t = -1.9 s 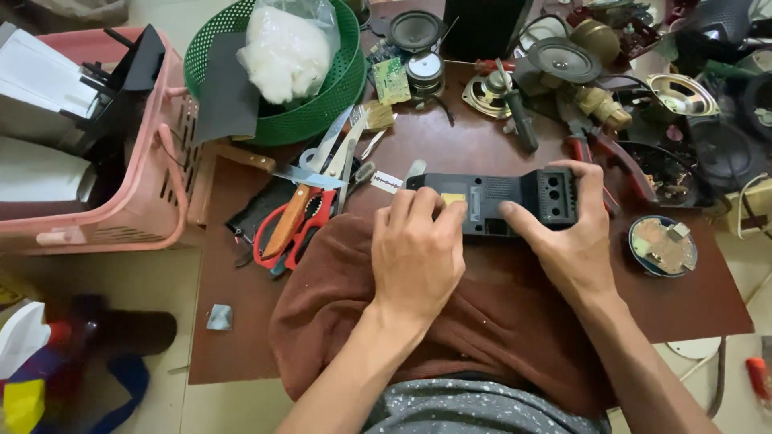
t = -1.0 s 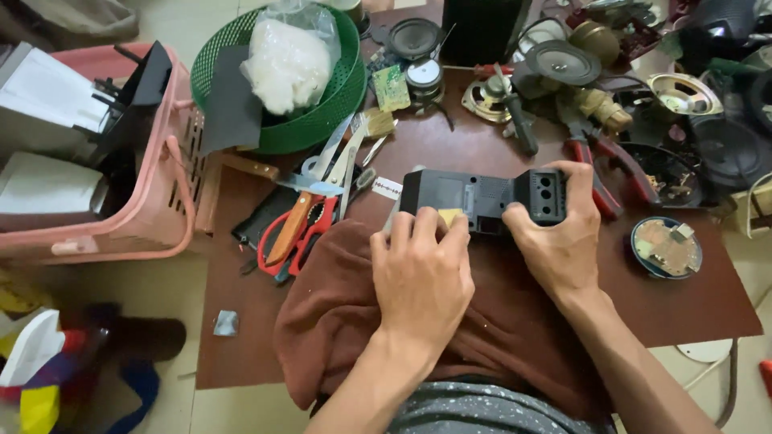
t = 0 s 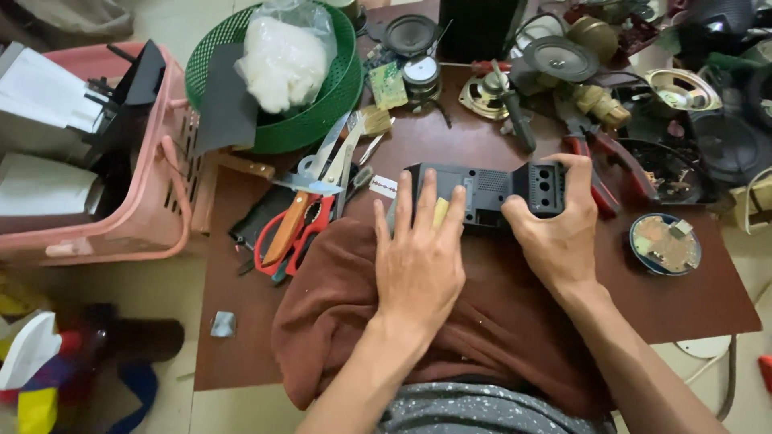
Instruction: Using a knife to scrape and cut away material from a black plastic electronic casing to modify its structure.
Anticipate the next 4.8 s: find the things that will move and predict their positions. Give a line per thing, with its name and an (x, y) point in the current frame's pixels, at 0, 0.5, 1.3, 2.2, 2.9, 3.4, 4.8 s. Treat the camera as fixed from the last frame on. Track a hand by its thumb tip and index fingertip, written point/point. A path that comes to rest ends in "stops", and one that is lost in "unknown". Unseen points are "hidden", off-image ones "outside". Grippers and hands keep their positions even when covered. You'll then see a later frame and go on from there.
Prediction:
small yellow sandpaper piece: (440, 211) (443, 210) (448, 208) hidden (449, 181) (426, 184) (443, 177)
left hand: (452, 228)/(461, 187) (438, 203)/(434, 200) (455, 228)/(460, 216) (457, 191)/(460, 183) (459, 201)/(460, 186) (433, 205)/(434, 191) (450, 193)/(455, 190)

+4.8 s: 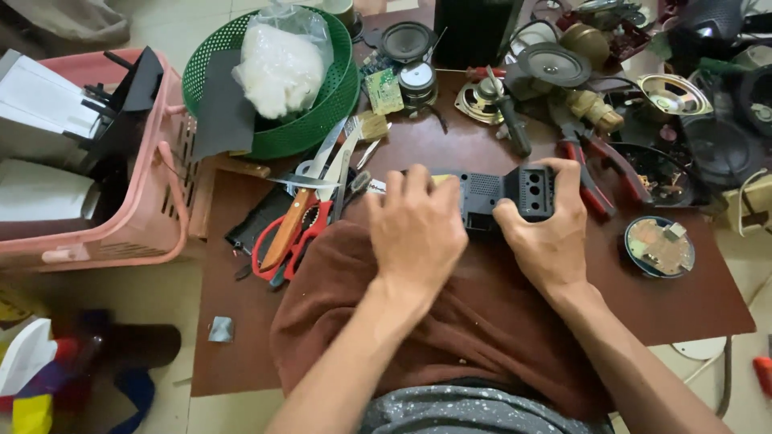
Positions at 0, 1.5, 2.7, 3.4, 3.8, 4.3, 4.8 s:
small yellow sandpaper piece: (440, 181) (419, 181) (422, 200) (442, 211) (417, 189) (428, 190) (439, 191)
left hand: (448, 197)/(452, 193) (432, 200)/(430, 187) (429, 215)/(427, 214) (454, 224)/(457, 216) (422, 199)/(421, 195) (434, 193)/(431, 198) (452, 208)/(451, 200)

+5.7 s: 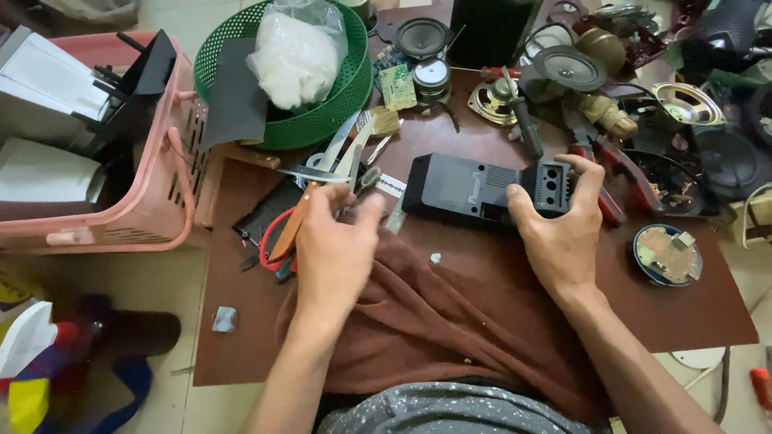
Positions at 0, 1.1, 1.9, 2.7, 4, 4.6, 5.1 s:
black plastic electronic casing: (487, 189) (488, 204) (481, 206) stops
large wooden-handled knife: (277, 166) (321, 177) (347, 158) (365, 120) (358, 139) (350, 146) (347, 158)
left hand: (381, 201)/(349, 192) (411, 203)/(420, 212) (443, 197)/(437, 193) (446, 192)/(442, 187) (447, 194)/(441, 190) (445, 196)/(440, 192) (451, 207)/(446, 205)
right hand: (514, 191)/(564, 156) (511, 198)/(537, 143) (504, 193)/(517, 144) stops

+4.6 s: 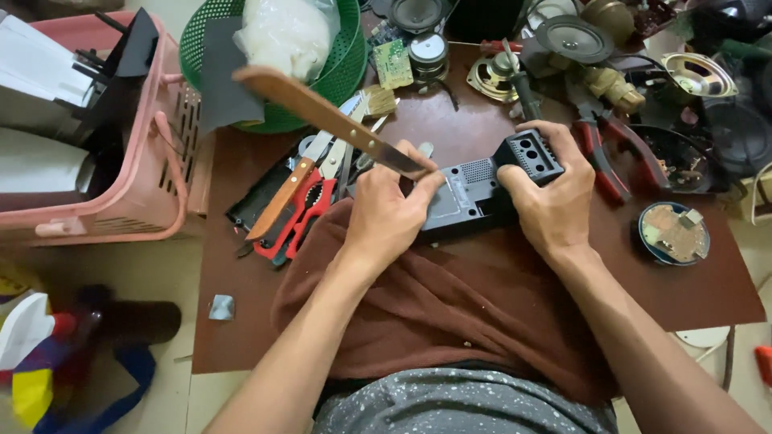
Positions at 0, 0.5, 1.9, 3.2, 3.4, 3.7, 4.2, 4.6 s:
large wooden-handled knife: (340, 125) (336, 138) (341, 141) (294, 169) (284, 191) (307, 204) (332, 226) (328, 220)
left hand: (442, 176)/(436, 172) (448, 187)/(443, 185) (454, 191)/(447, 188) (414, 186)/(412, 185) (404, 178)/(395, 181) (403, 179)/(401, 181) (409, 182)/(409, 187) (410, 182)/(410, 185)
right hand: (509, 167)/(521, 123) (507, 163)/(522, 121) (506, 164)/(520, 123) (503, 176)/(536, 137) (467, 212)/(533, 161) (466, 212)/(531, 175) stops

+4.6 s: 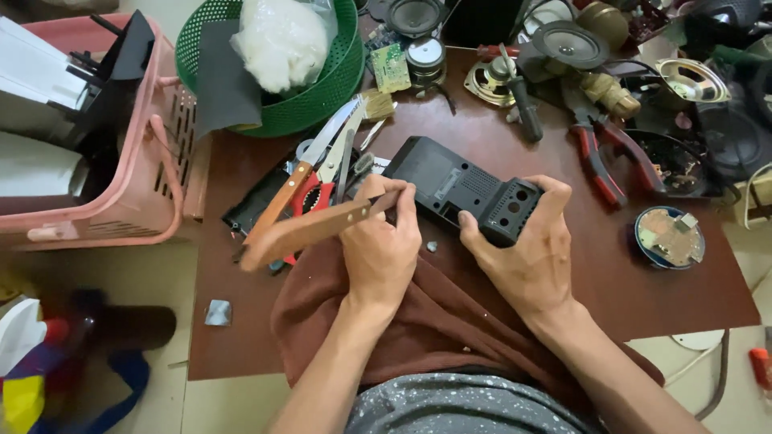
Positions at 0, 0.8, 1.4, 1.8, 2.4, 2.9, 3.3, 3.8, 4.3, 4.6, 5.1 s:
black plastic electronic casing: (464, 189) (459, 190) (458, 190) (458, 190) (458, 192) (459, 191) (460, 191) (459, 191) (461, 189) (460, 190) (470, 174)
large wooden-handled knife: (326, 223) (321, 230) (308, 224) (313, 227) (310, 230) (316, 234) (304, 192) (303, 194) (303, 201) (296, 201) (472, 325)
left hand: (408, 186)/(408, 189) (410, 190)/(411, 202) (399, 190)/(398, 194) (405, 195)/(403, 199) (402, 191)/(400, 194) (408, 190)/(410, 198) (417, 192)/(409, 193) (420, 194)/(411, 195) (415, 187)/(409, 189) (398, 179)/(397, 180) (449, 220)/(457, 207)
right hand: (465, 216)/(529, 182) (463, 222)/(527, 191) (461, 224)/(525, 190) (461, 223)/(524, 191) (461, 224)/(526, 193) (463, 223)/(529, 191) (467, 219)/(530, 188) (464, 219)/(528, 186) (466, 219)/(528, 185) (463, 220)/(527, 184) (471, 202)/(540, 158)

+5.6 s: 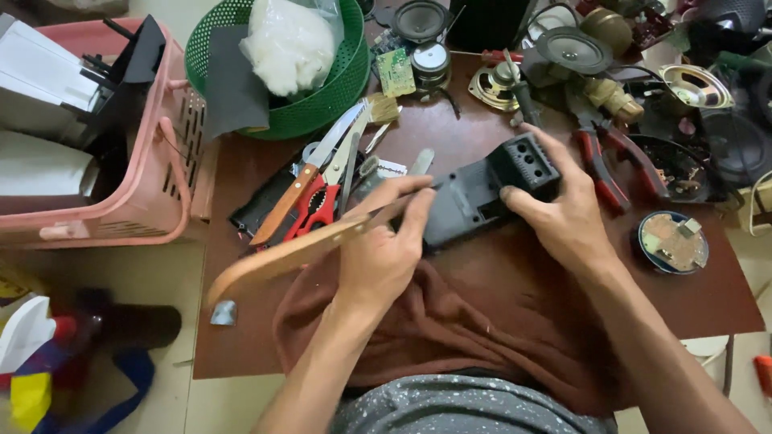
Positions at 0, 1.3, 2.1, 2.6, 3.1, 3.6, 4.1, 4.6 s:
black plastic electronic casing: (478, 193) (472, 187) (471, 188) (471, 187) (468, 185) (461, 183) stops
large wooden-handled knife: (323, 240) (369, 252) (366, 205) (356, 203) (327, 168) (323, 175) (321, 175) (336, 154)
left hand: (434, 191)/(436, 182) (440, 205)/(446, 200) (440, 191)/(444, 190) (439, 196)/(443, 193) (432, 198)/(424, 199) (433, 194)/(425, 187) (437, 199)/(431, 191) (439, 197)/(435, 191)
right hand: (505, 195)/(524, 128) (488, 167)/(534, 148) (492, 167)/(534, 150) (491, 166)/(536, 149) (455, 149)/(502, 73) (448, 216)/(491, 168) (455, 183)/(473, 145) (461, 182)/(478, 146)

